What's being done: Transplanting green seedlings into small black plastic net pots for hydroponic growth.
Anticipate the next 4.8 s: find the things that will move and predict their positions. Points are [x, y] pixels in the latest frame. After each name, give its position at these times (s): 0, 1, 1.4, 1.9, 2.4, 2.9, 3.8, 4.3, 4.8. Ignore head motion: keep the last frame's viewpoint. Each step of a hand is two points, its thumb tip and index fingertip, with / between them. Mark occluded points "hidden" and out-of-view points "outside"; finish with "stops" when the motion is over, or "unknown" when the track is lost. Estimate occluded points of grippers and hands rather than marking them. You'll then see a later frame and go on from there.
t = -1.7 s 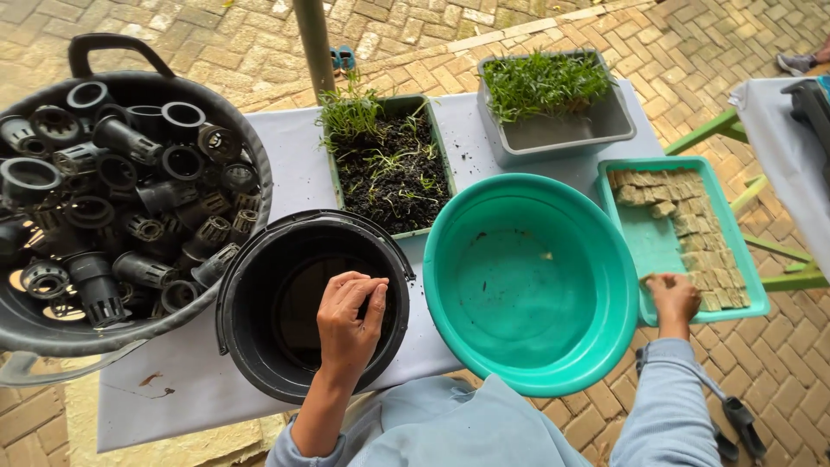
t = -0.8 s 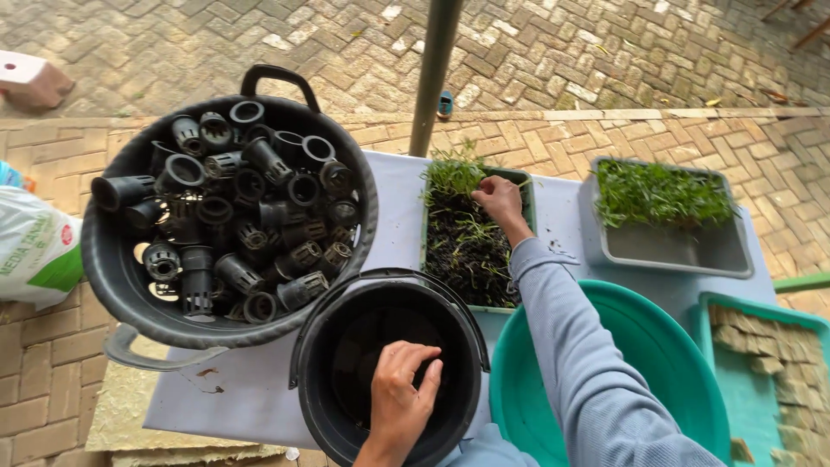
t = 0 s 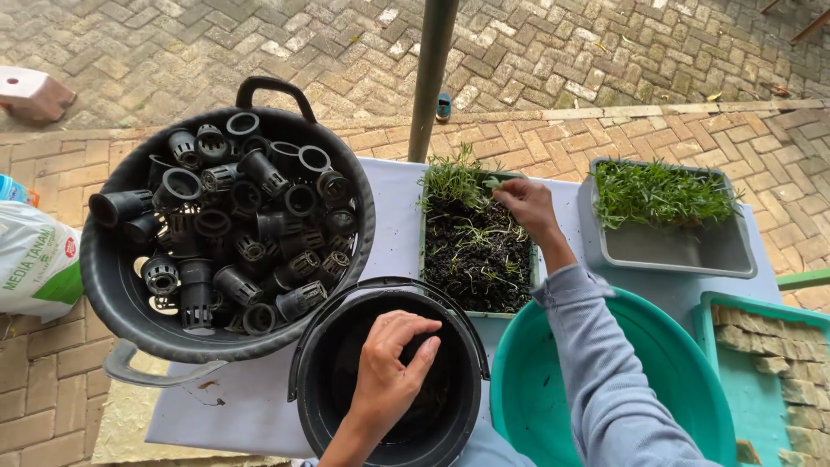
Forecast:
bunch of green seedlings: [490, 185] [477, 225] [448, 224] [427, 231] [414, 222] [421, 222] [437, 219] [441, 225] [432, 222]
left hand: [436, 339]/[435, 325] [472, 267]/[469, 245] [465, 245]/[460, 240] [446, 231]/[441, 229] [431, 239]/[426, 239] [438, 242]/[435, 241] [446, 236]/[444, 233] [444, 235]/[437, 232] [439, 234]/[434, 232]
right hand: [499, 191]/[498, 189] [486, 231]/[485, 220] [470, 243]/[467, 225] [453, 256]/[455, 250] [475, 206]/[479, 198] [497, 195]/[490, 195] [454, 235]/[447, 236] [445, 250]/[445, 233] [468, 261]/[470, 249]

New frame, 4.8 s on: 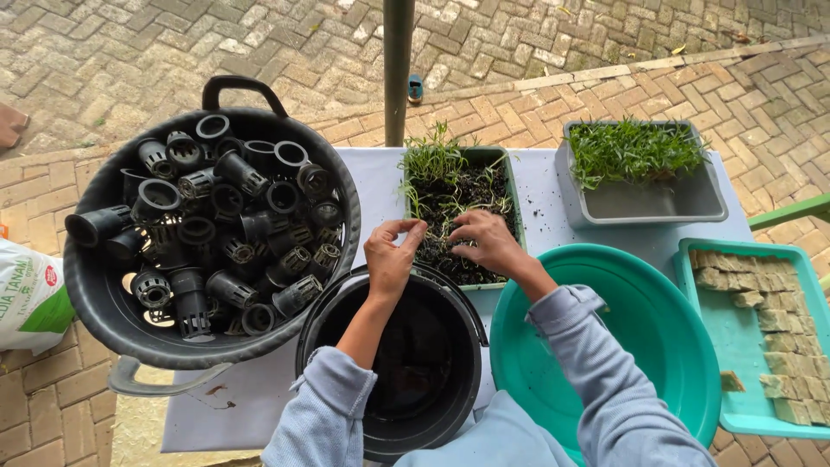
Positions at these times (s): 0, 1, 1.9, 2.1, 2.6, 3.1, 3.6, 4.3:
bunch of green seedlings: [415, 211] [411, 210] [410, 215] [413, 215] [431, 210] [450, 213] [448, 211] [428, 206]
left hand: [423, 222]/[418, 221] [416, 224]/[414, 224] [418, 230]/[415, 230] [419, 230]/[416, 230] [437, 226]/[438, 224] [454, 231]/[456, 228] [452, 231]/[454, 231] [438, 222]/[435, 221]
right hand: [455, 245]/[456, 233] [452, 195]/[454, 188] [460, 186]/[461, 183] [467, 191]/[469, 188] [468, 207]/[467, 201] [458, 212]/[456, 202] [460, 205]/[456, 194] [450, 171]/[456, 167]

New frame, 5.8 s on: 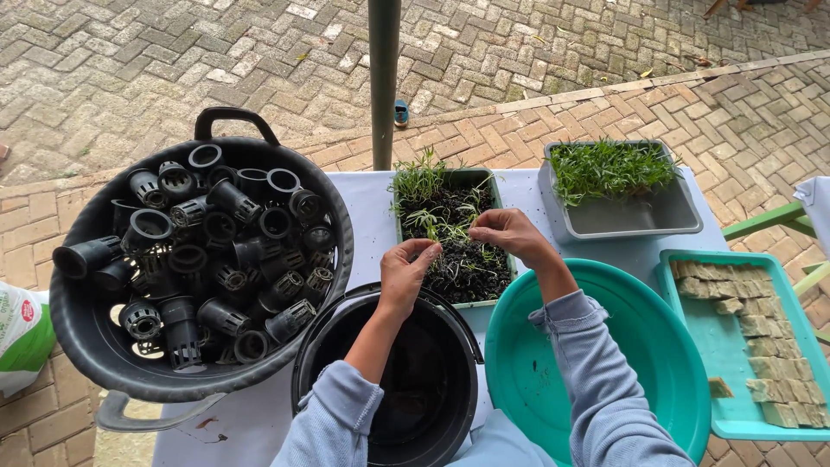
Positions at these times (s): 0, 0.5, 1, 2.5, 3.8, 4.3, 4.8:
bunch of green seedlings: [432, 231] [428, 232] [432, 233] [433, 227] [409, 217] [413, 218] [429, 226]
left hand: [438, 246]/[439, 245] [438, 247]/[439, 246] [440, 248]/[439, 247] [440, 244]/[436, 241] [421, 233]/[416, 233] [420, 235]/[420, 232] [433, 242]/[432, 239]
right hand: [472, 233]/[471, 235] [473, 250]/[474, 244] [472, 248]/[477, 243] [448, 254]/[445, 248] [429, 188]/[434, 187] [443, 205]/[441, 207] [443, 242]/[438, 234]

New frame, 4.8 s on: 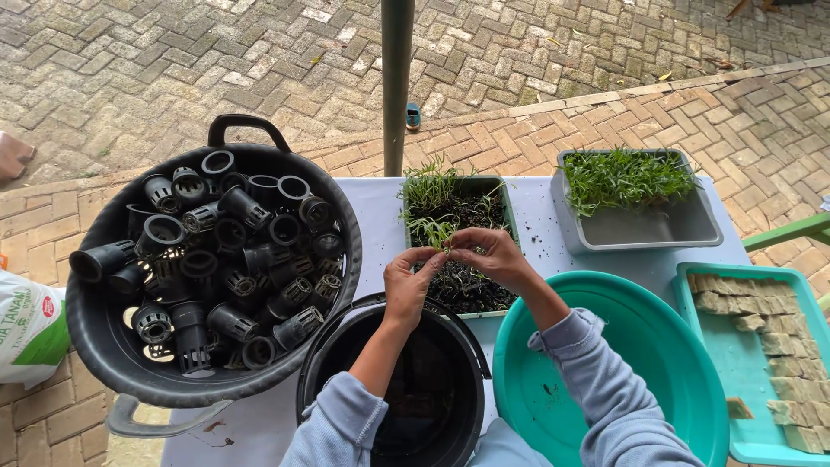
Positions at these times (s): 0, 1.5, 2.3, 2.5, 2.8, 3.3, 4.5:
bunch of green seedlings: [438, 239] [423, 236] [418, 234] [422, 235] [431, 239] [437, 239] [429, 233]
left hand: [443, 256]/[442, 253] [434, 251]/[429, 252] [430, 252]/[426, 251] [432, 252]/[429, 251] [438, 255]/[435, 254] stops
right hand: [453, 256]/[448, 247] [451, 216]/[450, 210] [447, 190]/[451, 192] [458, 196]/[462, 197] [463, 241]/[458, 234] [448, 260]/[449, 249] [443, 189]/[447, 184]

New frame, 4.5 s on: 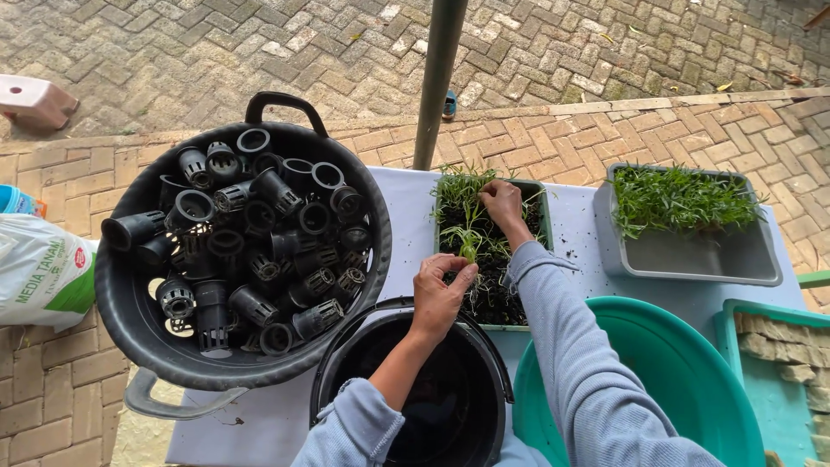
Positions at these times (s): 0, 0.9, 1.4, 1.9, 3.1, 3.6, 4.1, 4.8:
bunch of green seedlings: [467, 246] [468, 251] [458, 246] [449, 295] [416, 364] [408, 349] [398, 341] [404, 337]
left hand: [477, 268]/[471, 267] [477, 271]/[469, 268] [468, 265]/[461, 261] [453, 317]/[451, 309] [416, 392]/[410, 378] [425, 416]/[426, 394] [419, 427]/[422, 407] [419, 408]/[420, 391]
right hand: [479, 195]/[483, 190] [516, 222]/[520, 225] [516, 268]/[518, 264] [520, 282]/[523, 278] [416, 382]/[414, 376] [426, 355]/[419, 348] [415, 351]/[409, 344] [423, 332]/[421, 322]

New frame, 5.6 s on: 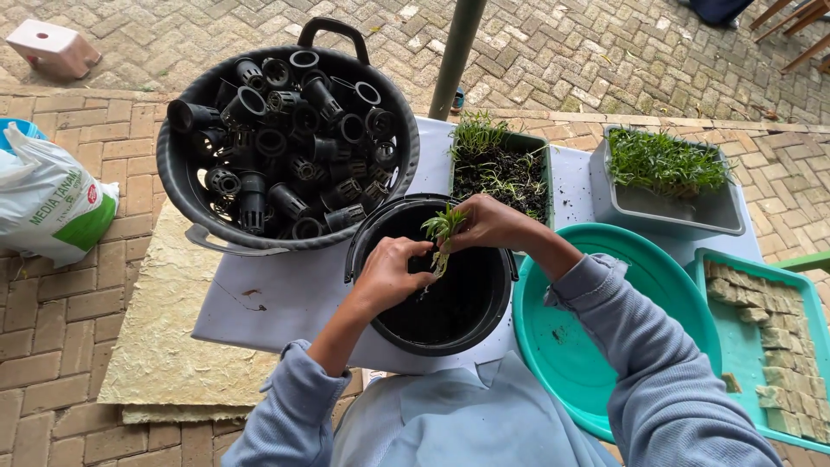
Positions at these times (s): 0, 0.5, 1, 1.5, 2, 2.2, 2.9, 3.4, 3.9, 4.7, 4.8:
bunch of green seedlings: [444, 233] [443, 239] [439, 240] [438, 237] [440, 241] [437, 239] [430, 237] [441, 235] [438, 235] [424, 235] [420, 229]
left hand: [432, 280]/[430, 247] [447, 266]/[445, 260] [444, 265]/[442, 259] [439, 262]/[441, 258] [446, 269]/[448, 262] [443, 267]/[447, 258] [439, 262]/[438, 254] [441, 257]/[439, 249] [441, 263]/[438, 254] [433, 269]/[423, 259] [424, 286]/[409, 276]
right hand: [446, 249]/[440, 241] [442, 253]/[437, 246] [448, 254]/[440, 249] [448, 239]/[442, 233] [443, 238]/[443, 233] [446, 242]/[443, 231] [443, 251]/[436, 249] [448, 242]/[444, 247] [446, 242]/[442, 246] [430, 245]/[427, 248] [426, 243]/[422, 245]

